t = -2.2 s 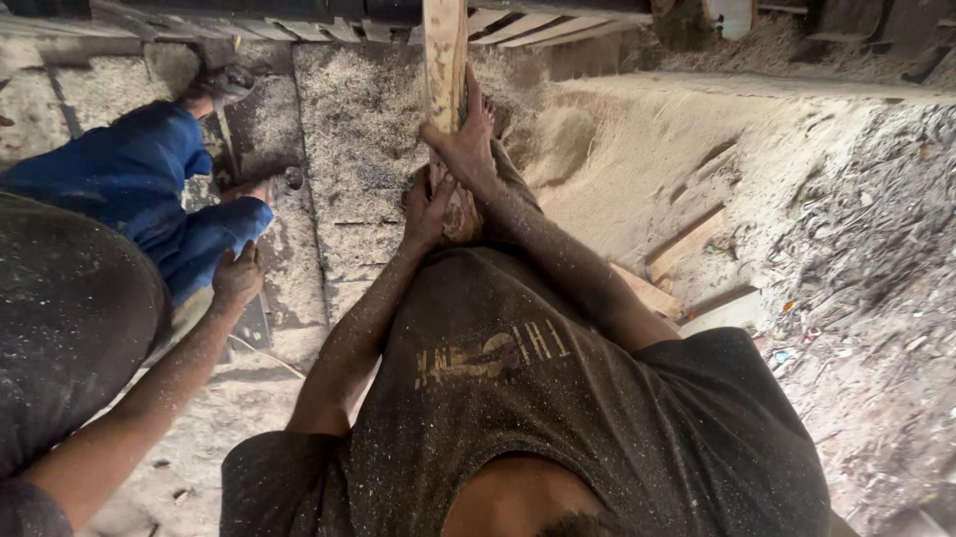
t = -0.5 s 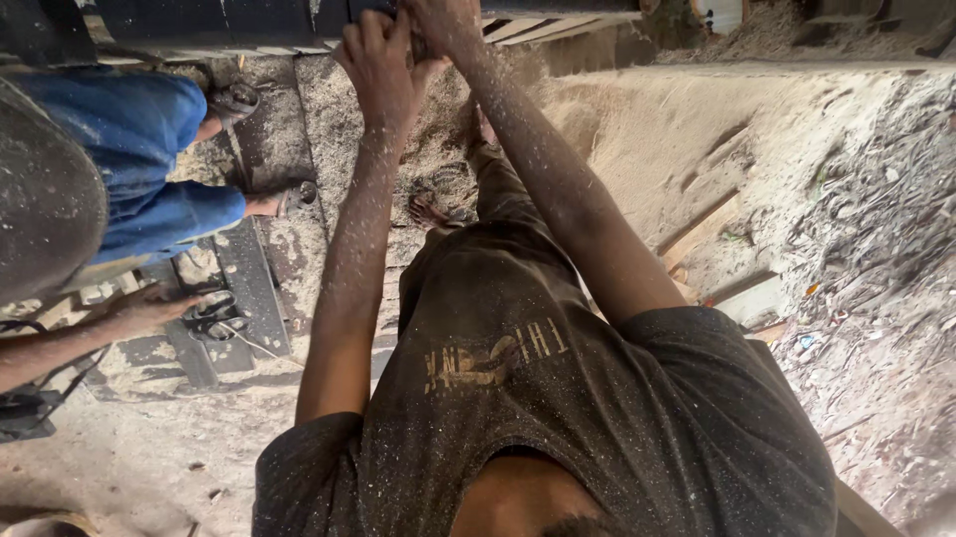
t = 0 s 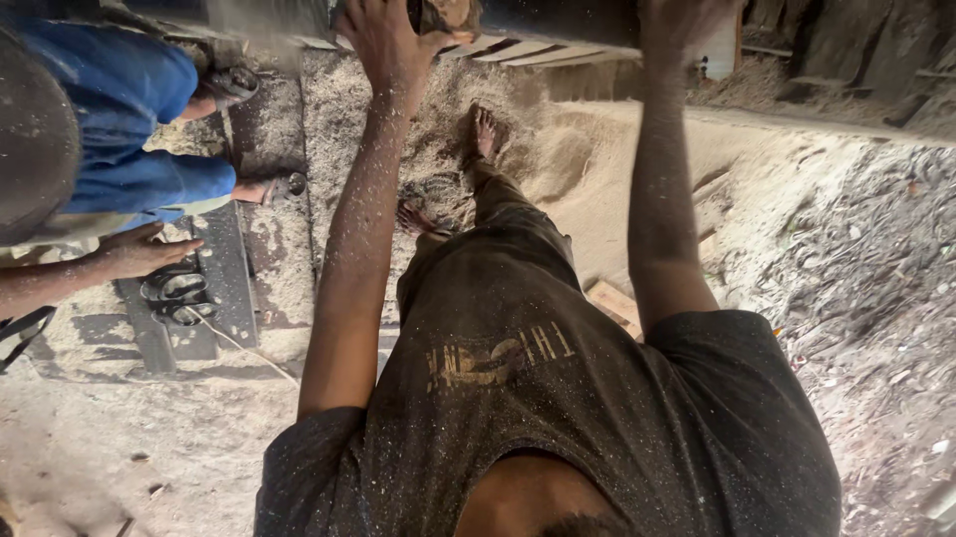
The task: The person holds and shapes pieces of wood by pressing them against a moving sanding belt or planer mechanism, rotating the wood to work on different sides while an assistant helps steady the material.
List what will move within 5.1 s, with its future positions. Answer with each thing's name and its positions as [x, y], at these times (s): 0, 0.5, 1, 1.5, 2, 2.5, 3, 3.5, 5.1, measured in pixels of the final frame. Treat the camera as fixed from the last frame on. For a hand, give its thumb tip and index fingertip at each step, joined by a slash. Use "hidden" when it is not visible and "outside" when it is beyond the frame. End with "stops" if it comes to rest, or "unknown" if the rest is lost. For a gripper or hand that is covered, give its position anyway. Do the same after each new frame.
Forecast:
pale sawn plank with dark spots: [720, 45] [622, 98] [490, 169] [405, 173] [351, 95] [407, 53] [451, 41] [465, 11] outside
left hand: [451, 32]/outside [488, 17]/outside [479, 158]/[461, 126] [424, 195]/[413, 173] [408, 130]/[403, 115] [445, 95]/[408, 63] [467, 151]/[414, 88] [475, 114]/[418, 44] [465, 115]/[444, 75]

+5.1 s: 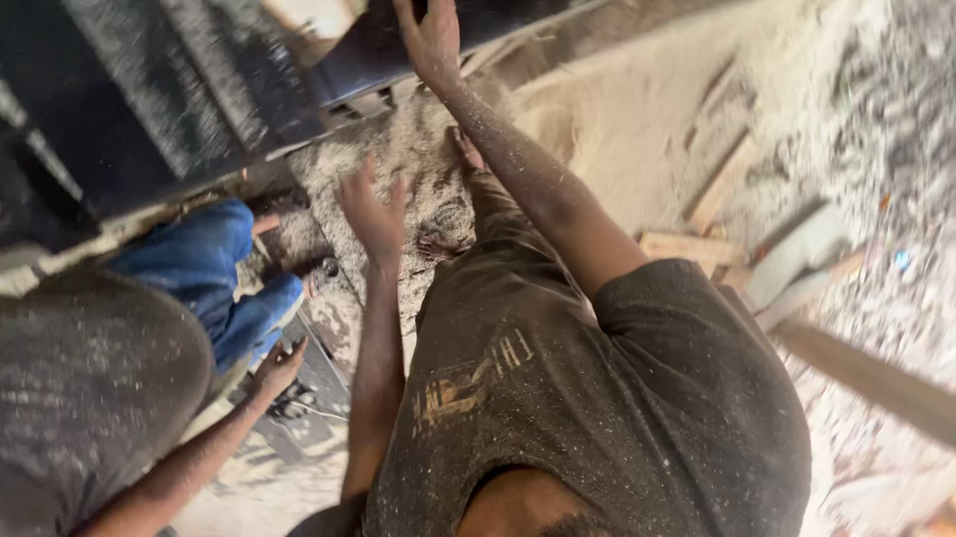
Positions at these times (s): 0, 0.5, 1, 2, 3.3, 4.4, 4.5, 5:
thick tan timber with dark bark edge: hidden hidden hidden [405, 167] [382, 183] [376, 184] stops
left hand: [404, 177]/[370, 155] [406, 299]/[390, 292] [421, 257]/[412, 252] [411, 240]/[399, 223] [405, 266]/[389, 246] [367, 224]/[349, 205] stops

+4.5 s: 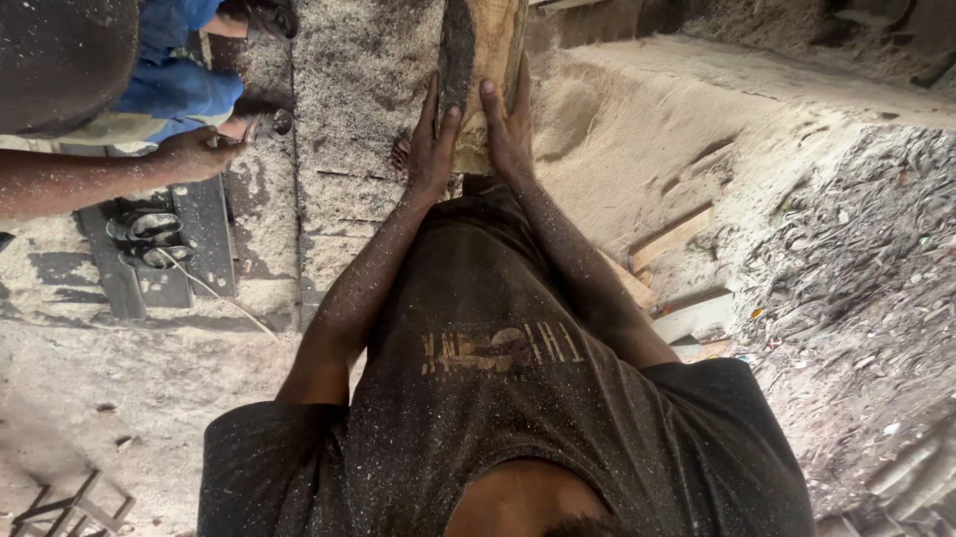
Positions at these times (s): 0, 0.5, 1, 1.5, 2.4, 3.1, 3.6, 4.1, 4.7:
thick tan timber with dark bark edge: [482, 75] [477, 73] [478, 63] [491, 45] [487, 4] outside hidden hidden hidden
left hand: [453, 110]/[431, 74] [451, 104]/[430, 69] [456, 64]/[434, 31] [473, 109]/[444, 60] [477, 43]/outside [470, 60]/[438, 8] [392, 170]/[382, 148] [377, 181]/[363, 157] [354, 179]/[340, 158]
right hand: [489, 88]/[527, 56] [488, 80]/[529, 47] [492, 35]/[532, 1] [531, 40]/[543, 11] outside outside unknown

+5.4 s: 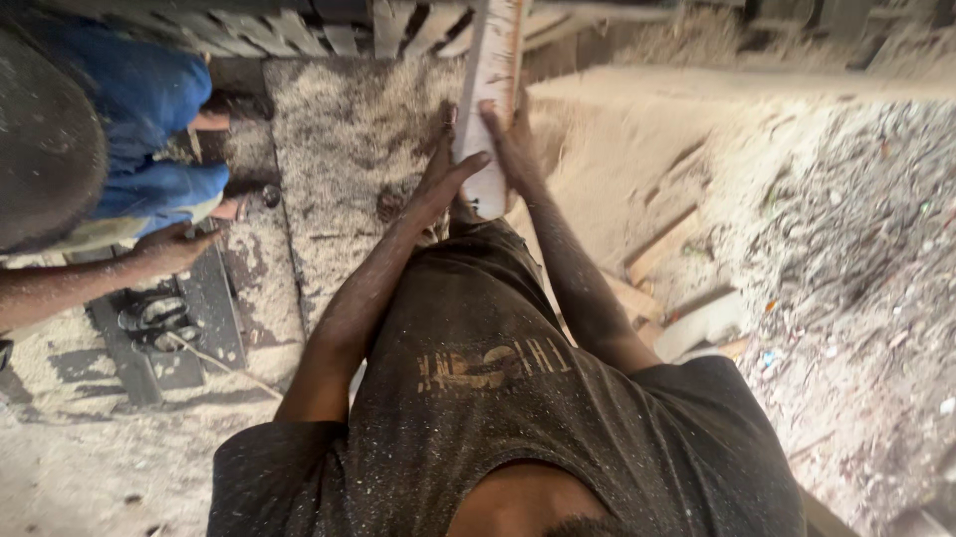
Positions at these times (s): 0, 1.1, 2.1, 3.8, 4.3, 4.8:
pale sawn plank with dark spots: [490, 92] [403, 45] [442, 24] outside hidden hidden
thick tan timber with dark bark edge: hidden hidden hidden outside outside [524, 11]
left hand: [489, 155]/[453, 125] [398, 97]/[383, 82] [433, 132]/[402, 82] outside [413, 61]/[397, 33] [440, 108]/[440, 112]
right hand: [485, 110]/[524, 83] [397, 54]/[437, 7] [474, 58]/[470, 45] unknown

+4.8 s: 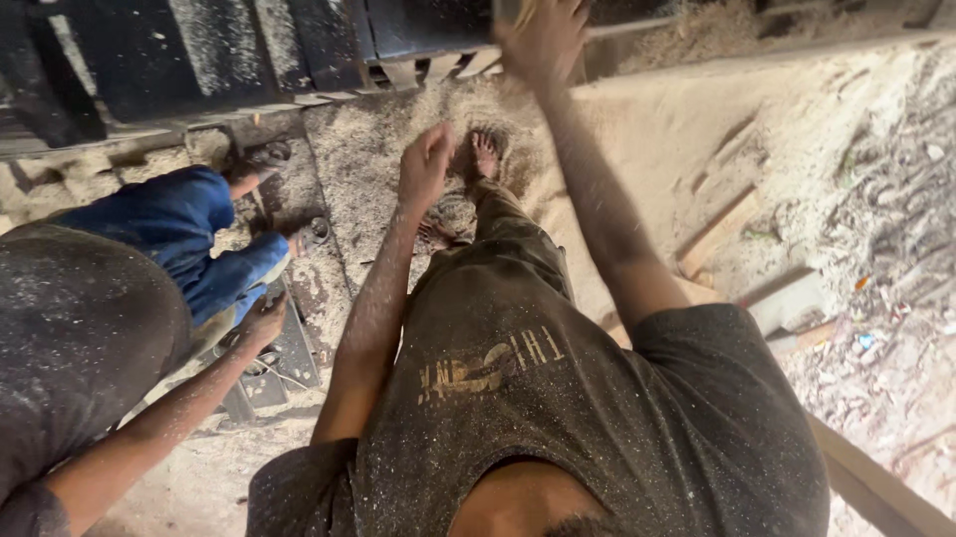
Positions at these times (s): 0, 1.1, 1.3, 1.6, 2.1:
thick tan timber with dark bark edge: [515, 21] [408, 171] [401, 157] [401, 138] [404, 111]
left hand: [449, 134]/[454, 135] [410, 234]/[388, 206] [403, 224]/[381, 201] [399, 184]/[379, 172] [424, 187]/[376, 152]
right hand: outside [411, 195]/[455, 157] [403, 184]/[449, 143] [399, 144]/[439, 105] [430, 119]/[454, 87]

